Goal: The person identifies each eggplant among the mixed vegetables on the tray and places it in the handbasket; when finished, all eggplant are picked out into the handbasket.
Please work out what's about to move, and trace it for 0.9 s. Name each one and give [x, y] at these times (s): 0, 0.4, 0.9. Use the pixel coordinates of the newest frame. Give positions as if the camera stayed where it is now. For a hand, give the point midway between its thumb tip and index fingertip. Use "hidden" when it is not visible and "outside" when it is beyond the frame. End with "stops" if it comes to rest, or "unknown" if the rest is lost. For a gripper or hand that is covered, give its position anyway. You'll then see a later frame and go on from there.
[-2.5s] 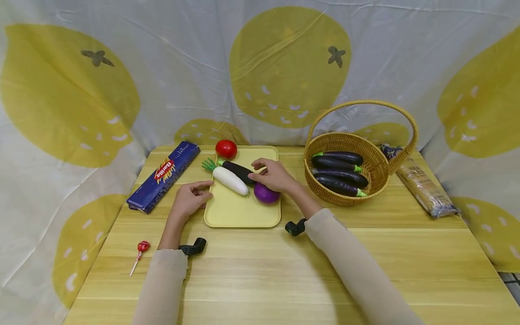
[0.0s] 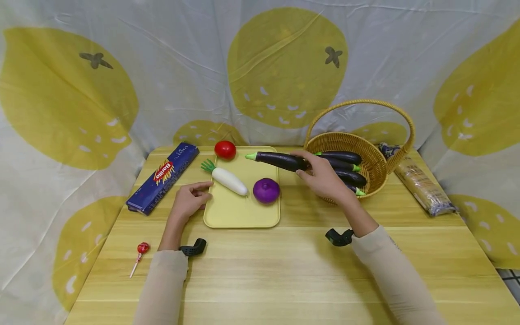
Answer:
dark purple eggplant: [279, 161] [309, 162] [338, 169]
right hand: [288, 162] [317, 165] [344, 172]

